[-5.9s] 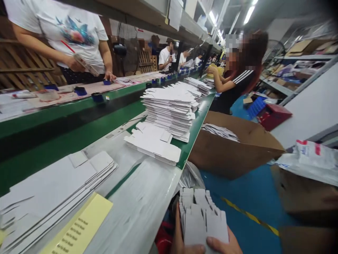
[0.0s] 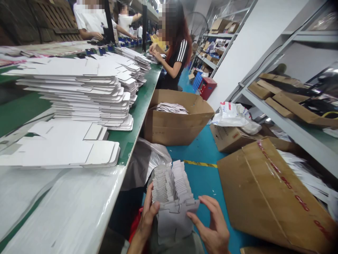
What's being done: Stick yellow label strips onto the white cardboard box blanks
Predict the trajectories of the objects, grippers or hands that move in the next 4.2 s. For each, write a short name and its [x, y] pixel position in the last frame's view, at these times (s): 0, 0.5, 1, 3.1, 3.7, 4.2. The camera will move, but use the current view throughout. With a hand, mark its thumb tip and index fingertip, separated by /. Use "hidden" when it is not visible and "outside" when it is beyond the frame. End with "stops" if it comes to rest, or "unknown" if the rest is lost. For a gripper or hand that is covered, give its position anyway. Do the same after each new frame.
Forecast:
left hand: [154, 200]/[155, 181] [156, 199]/[155, 181] [156, 197]/[154, 182] [160, 202]/[155, 182] [157, 203]/[156, 182] [175, 224]/[162, 182]
right hand: [192, 209]/[197, 199] [198, 222]/[204, 224] [201, 238]/[209, 244] [182, 220]/[199, 201] [178, 218]/[198, 185] [181, 224]/[195, 179]

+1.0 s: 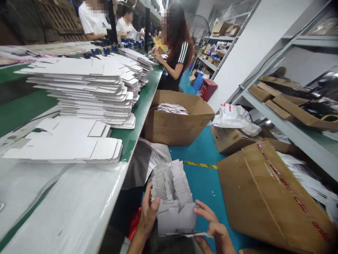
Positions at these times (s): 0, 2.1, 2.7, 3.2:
left hand: [157, 194]/[154, 179] [160, 198]/[156, 180] [158, 199]/[156, 180] [175, 219]/[163, 180]
right hand: [200, 233]/[208, 239] [182, 216]/[199, 198] [178, 215]/[198, 184] [180, 220]/[195, 177]

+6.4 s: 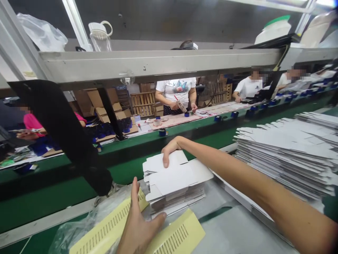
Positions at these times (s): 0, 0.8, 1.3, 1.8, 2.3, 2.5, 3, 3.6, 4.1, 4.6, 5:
yellow label sheet: [177, 236] [177, 236] [177, 236] outside outside outside outside outside outside outside outside
white cardboard box blank: hidden hidden hidden [177, 167] [172, 172] [171, 169] [178, 175] outside outside stops
left hand: [159, 206]/[133, 179] [160, 205]/[144, 181] [155, 216]/[154, 204] [170, 241]/[173, 241] outside outside outside [134, 236]/[138, 230] [175, 237]/[181, 248] [168, 233]/[173, 250] [167, 234]/[172, 253]
right hand: [166, 168]/[167, 169] [166, 167]/[161, 147] [201, 199]/[199, 197] [187, 229]/[183, 233] [183, 186]/[174, 175] [184, 183]/[176, 177] [206, 196]/[186, 190] outside [214, 245]/[199, 221] [175, 235]/[170, 240] [176, 243]/[168, 240]

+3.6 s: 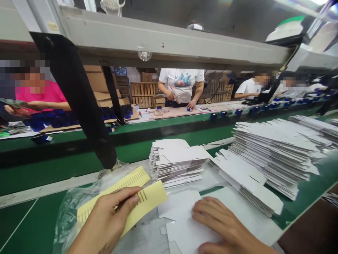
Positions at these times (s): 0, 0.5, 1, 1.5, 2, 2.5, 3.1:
yellow label sheet: [135, 208] [162, 215] [152, 222] [153, 225] [165, 243] [158, 252] [155, 252]
white cardboard box blank: [187, 220] [204, 220] [204, 220] [204, 220] [204, 220] [200, 220] [200, 221]
left hand: [142, 194]/[143, 194] [175, 200]/[178, 210] [169, 197]/[172, 211] [167, 199]/[170, 214] [176, 225]/[182, 237] [181, 243]/outside [182, 246]/outside
right hand: [197, 251]/[190, 221] [207, 207]/[196, 190] [175, 198]/[171, 202] [176, 204]/[170, 201] [187, 190]/[189, 197] [187, 204]/[185, 210] [185, 204]/[183, 210]

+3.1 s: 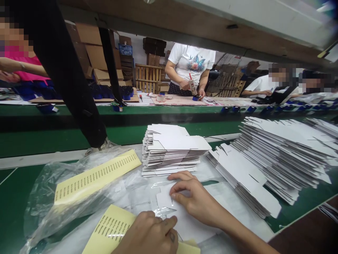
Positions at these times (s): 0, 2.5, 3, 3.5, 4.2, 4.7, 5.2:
yellow label sheet: [135, 238] hidden hidden [118, 209] [125, 214] [143, 227] [137, 237]
white cardboard box blank: [188, 214] [250, 173] stops
white cardboard box blank: [174, 138] [173, 137] [184, 122] [183, 211] [195, 220] [195, 220] [183, 215]
right hand: [173, 195]/[171, 200] [179, 150]/[171, 144] [208, 138]/[197, 125] [201, 252]/[193, 240] [162, 194]/[154, 198] [174, 181]/[173, 190] [170, 191]/[169, 198]

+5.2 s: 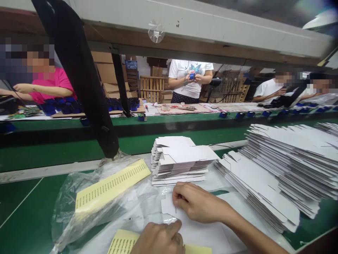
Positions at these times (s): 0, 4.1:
yellow label sheet: [151, 247] [161, 250]
white cardboard box blank: [195, 222] [261, 183]
left hand: [169, 239]/[173, 250] [173, 229]/[179, 243]
right hand: [180, 200]/[180, 207] [194, 237]/[189, 249]

